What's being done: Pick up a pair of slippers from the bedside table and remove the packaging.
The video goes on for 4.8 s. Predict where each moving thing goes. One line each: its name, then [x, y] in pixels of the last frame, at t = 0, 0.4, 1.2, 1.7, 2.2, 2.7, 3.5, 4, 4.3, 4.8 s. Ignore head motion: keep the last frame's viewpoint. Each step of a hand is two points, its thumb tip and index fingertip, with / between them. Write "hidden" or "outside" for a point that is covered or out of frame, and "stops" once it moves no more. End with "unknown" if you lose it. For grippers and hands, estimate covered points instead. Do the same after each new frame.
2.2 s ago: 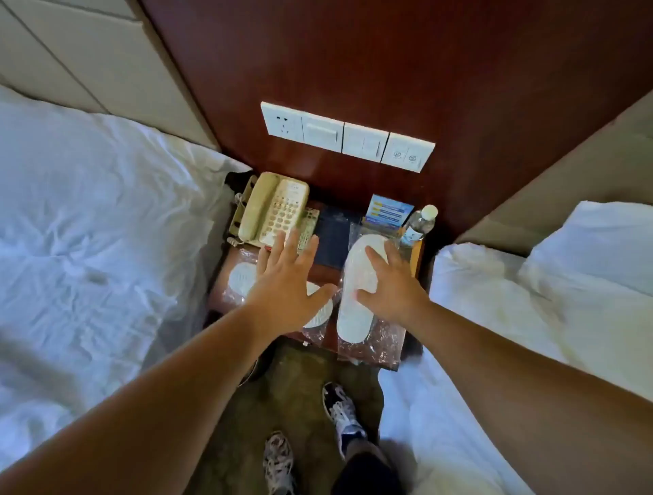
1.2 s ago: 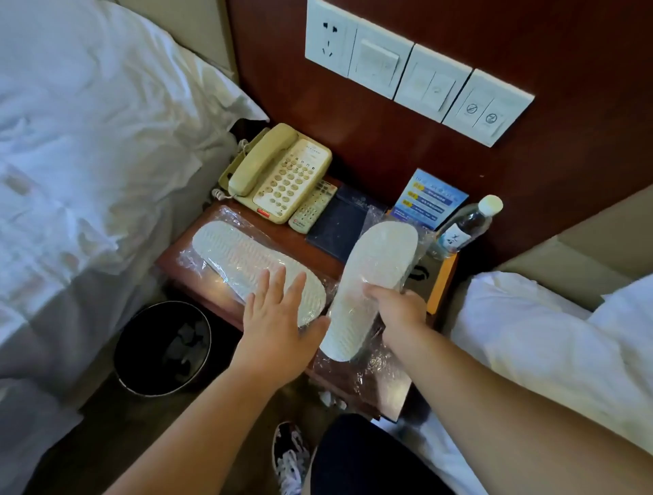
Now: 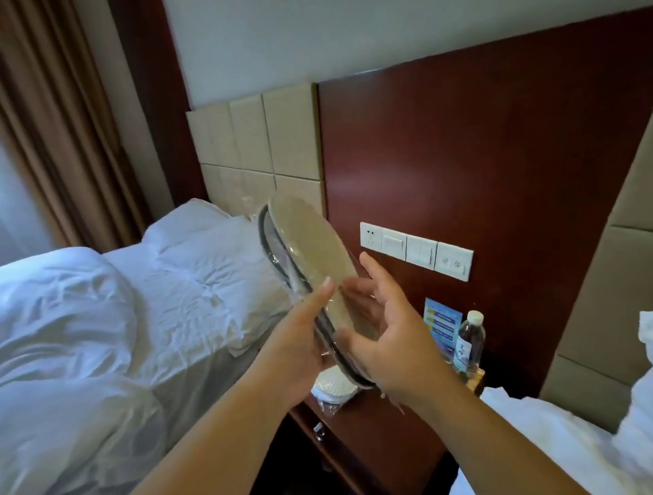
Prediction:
dark-trimmed pair of slippers: [314, 286] [297, 285] [268, 307] [259, 312] [245, 286] [269, 307] [305, 337] [313, 332] [326, 347] [345, 349]
clear plastic slipper bag: [321, 296] [305, 296] [285, 328] [282, 322] [267, 290] [258, 295] [251, 297] [235, 279] [222, 285] [211, 294]
left hand: [339, 289]/[353, 292] [320, 294]/[321, 293] [258, 294]/[285, 298] [253, 302]/[271, 301] [266, 301]/[251, 287] [276, 304]/[268, 290] [256, 287]/[256, 293] [250, 279]/[249, 284] [241, 292]/[245, 294] [255, 305]/[257, 308]
right hand: [334, 335]/[359, 256] [354, 309]/[365, 276] [309, 323]/[306, 323] [338, 307]/[338, 295] [299, 351]/[315, 323] [309, 345]/[310, 330] [331, 368]/[327, 340] [343, 361]/[334, 338] [351, 374]/[342, 350] [381, 377]/[371, 359]

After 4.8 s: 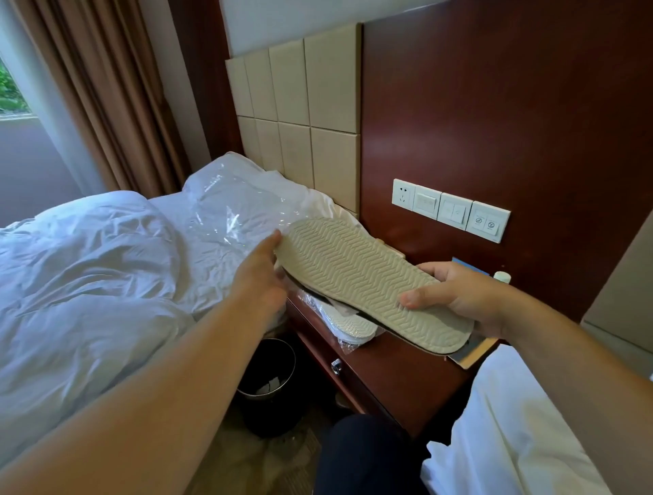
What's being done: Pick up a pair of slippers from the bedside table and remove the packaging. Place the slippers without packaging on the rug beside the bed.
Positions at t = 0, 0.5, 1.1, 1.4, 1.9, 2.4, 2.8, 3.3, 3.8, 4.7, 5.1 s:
dark-trimmed pair of slippers: [369, 284] [427, 262] [445, 287] [436, 318] [435, 352] stops
clear plastic slipper bag: [250, 225] [341, 258] [442, 315] [385, 383] stops
white slipper with logo: [347, 322] [347, 322] [347, 322] [347, 322] [347, 322] [347, 322] [312, 267] [304, 252] [270, 238] [211, 320] [210, 329]
clear plastic slipper bag: [344, 326] [344, 326] [344, 326] [344, 326] [344, 326] [344, 326] [310, 269] [303, 254] [270, 241] [201, 299] [202, 307]
left hand: [289, 236]/[290, 240] [334, 285]/[330, 274] [430, 336]/[418, 336] [390, 311]/[384, 310] [343, 303]/[342, 298] [309, 307]/[309, 300] [289, 316]/[287, 309] [293, 313]/[292, 308] [298, 284]/[291, 277] [264, 344]/[261, 308] [254, 351]/[252, 311]
right hand: [401, 303]/[393, 290] [450, 275]/[436, 275] [462, 293]/[451, 294] [443, 314]/[439, 320] [435, 361]/[465, 350] [377, 336]/[385, 312] [336, 333]/[362, 297] [328, 324]/[351, 293] [288, 333]/[327, 274] [302, 206]/[300, 209] [270, 237]/[270, 223]

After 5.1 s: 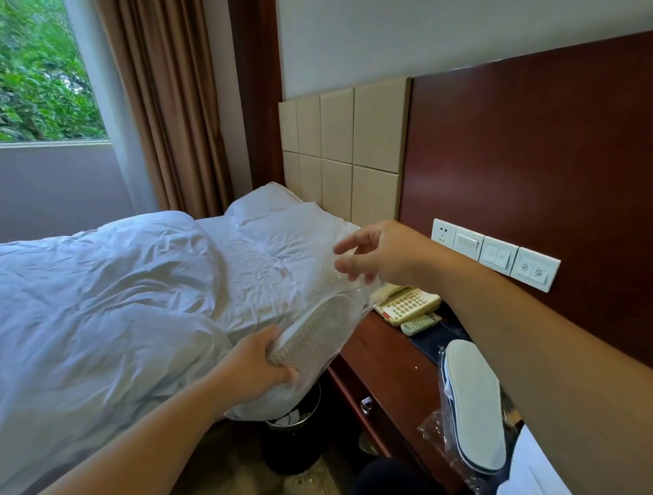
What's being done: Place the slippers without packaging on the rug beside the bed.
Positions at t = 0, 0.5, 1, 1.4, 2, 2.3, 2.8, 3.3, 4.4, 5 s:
white slipper with logo: [304, 347] [297, 333] [286, 313] [277, 298] [290, 266] [285, 252] [294, 276] [317, 289] [383, 318] [465, 318]
white slipper with logo: hidden [302, 345] [288, 333] [280, 320] [289, 296] hidden hidden hidden hidden [454, 336]
clear plastic slipper bag: [311, 327] [313, 325] [306, 322] [297, 305] [301, 276] [293, 260] [274, 269] [270, 262] [282, 262] [353, 311]
left hand: [299, 376]/[299, 336] [282, 362]/[282, 331] [257, 338]/[267, 307] [245, 324]/[256, 293] [268, 310]/[270, 260] [253, 251]/[240, 257] [239, 248]/[234, 248] [245, 245]/[237, 250] [315, 286]/[306, 289] [362, 335]/[352, 329]
right hand: [333, 267]/[332, 254] [375, 272]/[353, 248] [361, 295]/[353, 291] [367, 263]/[363, 263] [337, 286]/[336, 280] [333, 297]/[343, 260] [349, 293]/[349, 268] [348, 307]/[346, 294] [415, 331]/[408, 309] [492, 330]/[486, 317]

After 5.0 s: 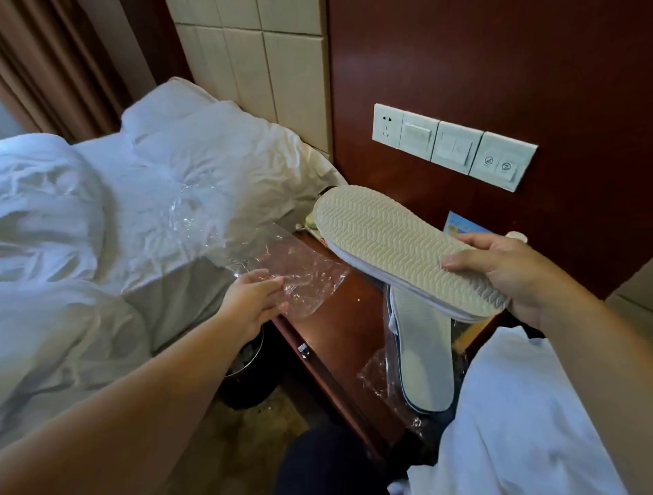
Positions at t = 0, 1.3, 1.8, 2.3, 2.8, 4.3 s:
white slipper with logo: [408, 250] [307, 266] [309, 265] [339, 263] [327, 252] [252, 258]
white slipper with logo: [393, 278] [288, 284] [287, 280] [286, 279] [270, 269] hidden
clear plastic slipper bag: [260, 255] [359, 290] stops
left hand: [282, 282]/[270, 275] [304, 304]/[308, 280] [302, 311]/[305, 287] [279, 308]/[277, 287] [250, 276]/[256, 268] [220, 315]/[222, 282]
right hand: [443, 266]/[436, 244] [324, 300]/[338, 271] [302, 329]/[347, 267] [348, 308]/[343, 302] [325, 279]/[360, 238] [261, 298]/[249, 286]

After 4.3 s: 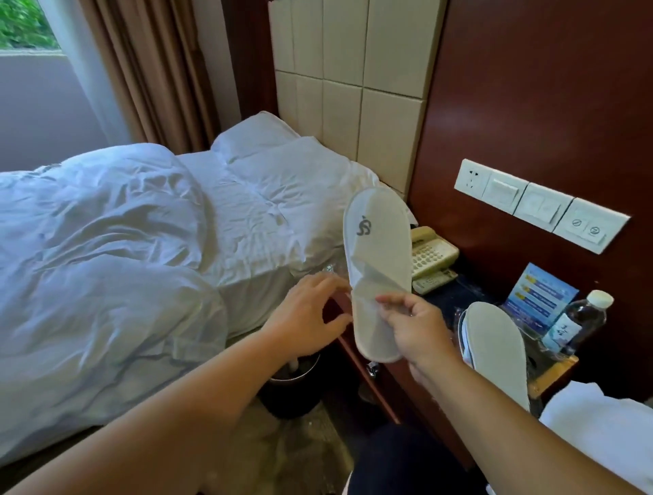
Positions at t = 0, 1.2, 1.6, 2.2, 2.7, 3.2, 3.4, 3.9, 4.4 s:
white slipper with logo: [377, 274] [332, 284] [336, 296] [341, 268] [382, 244] [412, 201] [399, 201] [385, 197] [351, 250]
white slipper with logo: hidden [270, 339] [272, 348] [282, 260] [331, 248] [351, 223] [332, 231] [311, 206] [287, 234]
left hand: [350, 315]/[353, 289] [275, 332]/[274, 313] [243, 367]/[253, 334] [277, 261]/[277, 265] [307, 240]/[322, 243] [325, 254]/[340, 195] [350, 217]/[346, 210] [320, 186]/[337, 180] [293, 207]/[295, 232]
right hand: [378, 308]/[375, 296] [322, 297]/[336, 271] [328, 308]/[338, 281] [341, 280]/[344, 254] [326, 269]/[354, 241] [377, 213]/[367, 209] [368, 231]/[358, 216] [348, 226]/[336, 206] [311, 235]/[319, 215]

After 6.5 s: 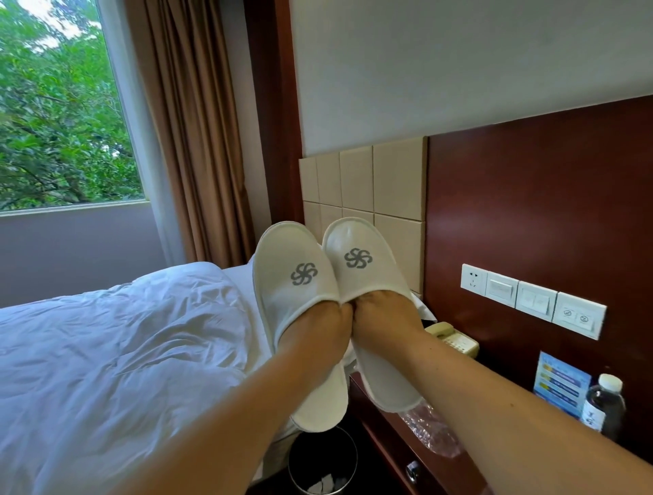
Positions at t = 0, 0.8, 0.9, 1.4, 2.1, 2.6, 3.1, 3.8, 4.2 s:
white slipper with logo: [372, 301] [381, 324] [382, 321] [378, 313] [377, 324] [354, 299] [274, 268] [197, 304] [94, 337]
white slipper with logo: [301, 322] [305, 336] [306, 332] [308, 319] [309, 341] [313, 361] [263, 353] [190, 393] [92, 444]
left hand: [338, 295]/[326, 278] [314, 349]/[310, 341] [312, 348]/[308, 341] [322, 332]/[319, 328] [325, 356]/[326, 356] [256, 262]/[244, 257] [158, 272]/[184, 306] [23, 338]/[53, 383] outside
right hand: [347, 306]/[343, 302] [368, 334]/[375, 339] [366, 330]/[376, 337] [357, 322]/[362, 326] [328, 335]/[345, 338] [324, 327]/[320, 302] [266, 310]/[271, 321] [183, 342]/[212, 349] [61, 394]/[66, 403]

